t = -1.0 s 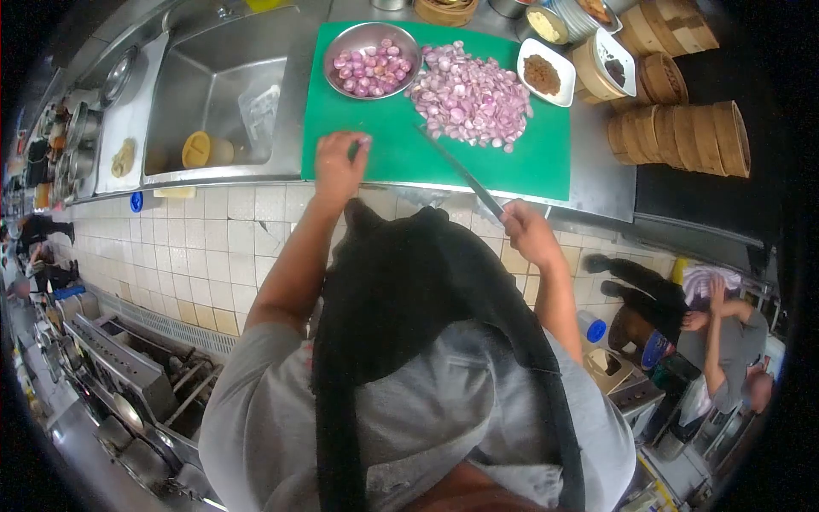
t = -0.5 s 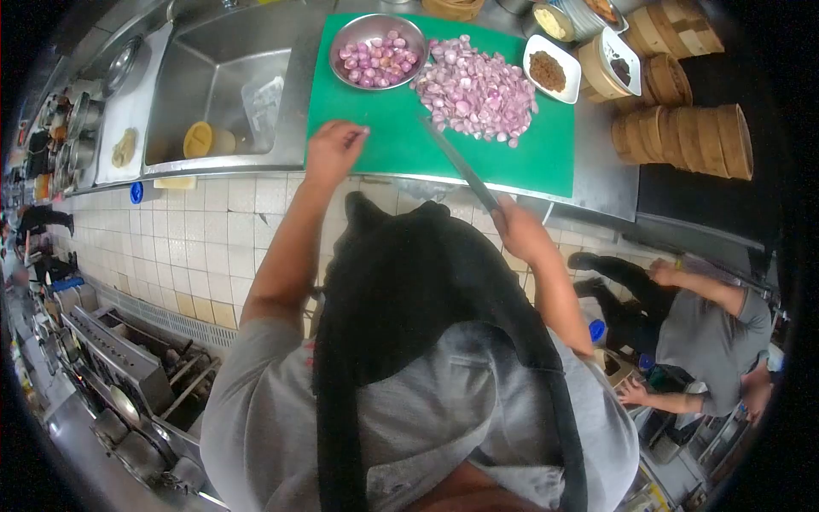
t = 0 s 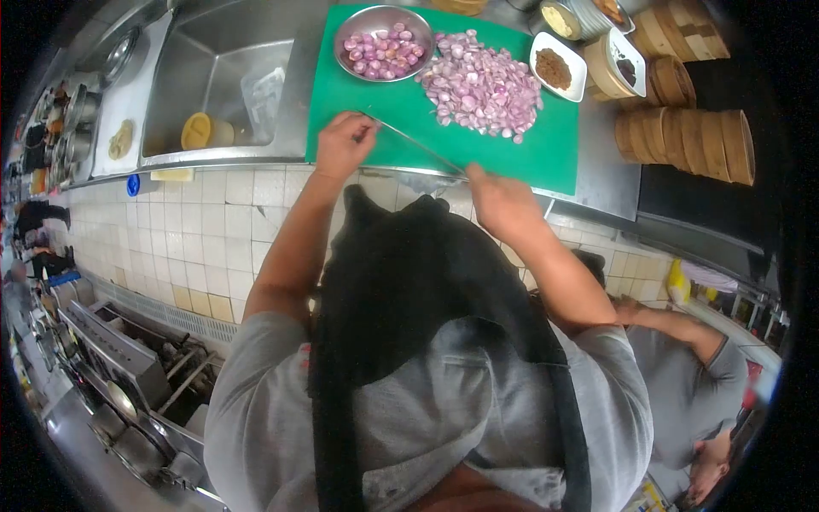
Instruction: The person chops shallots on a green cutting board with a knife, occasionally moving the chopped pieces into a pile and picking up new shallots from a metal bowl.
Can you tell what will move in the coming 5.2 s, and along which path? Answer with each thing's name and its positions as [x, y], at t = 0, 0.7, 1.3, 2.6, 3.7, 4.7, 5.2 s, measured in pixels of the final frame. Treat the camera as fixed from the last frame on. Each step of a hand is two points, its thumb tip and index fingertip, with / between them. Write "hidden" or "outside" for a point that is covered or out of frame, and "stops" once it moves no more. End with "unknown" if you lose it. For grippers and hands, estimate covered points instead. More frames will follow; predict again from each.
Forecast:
kitchen knife: [429, 151] [414, 141] [424, 139] [416, 141] [424, 138] [416, 139] [416, 137]
right hand: [483, 185]/[475, 175] [461, 175]/[455, 166] [463, 178]/[465, 170] [462, 177]/[459, 171] [464, 174]/[461, 167] [461, 172]/[457, 165] [456, 172]/[458, 167]

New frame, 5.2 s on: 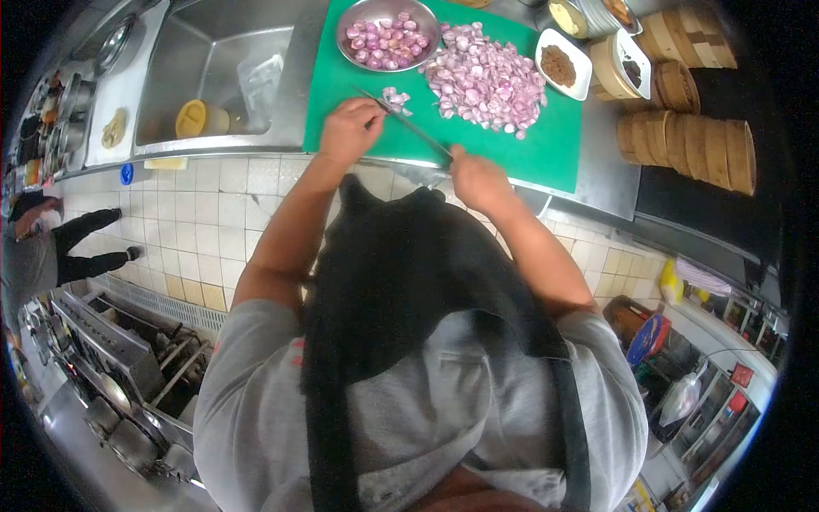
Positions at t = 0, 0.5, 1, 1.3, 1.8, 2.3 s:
kitchen knife: [417, 129] [460, 126] [521, 124] [565, 134] [570, 168] [528, 168]
left hand: [379, 116]/[380, 113] [324, 118]/[322, 111] [461, 143]/[470, 102] [503, 126]/[514, 86] [409, 36]/[410, 22] [419, 29]/[400, 18]
right hand: [457, 166]/[459, 161] [482, 163]/[486, 153] [554, 167]/[559, 150] [600, 188]/[605, 168] [585, 228]/[594, 216] [551, 227]/[560, 214]

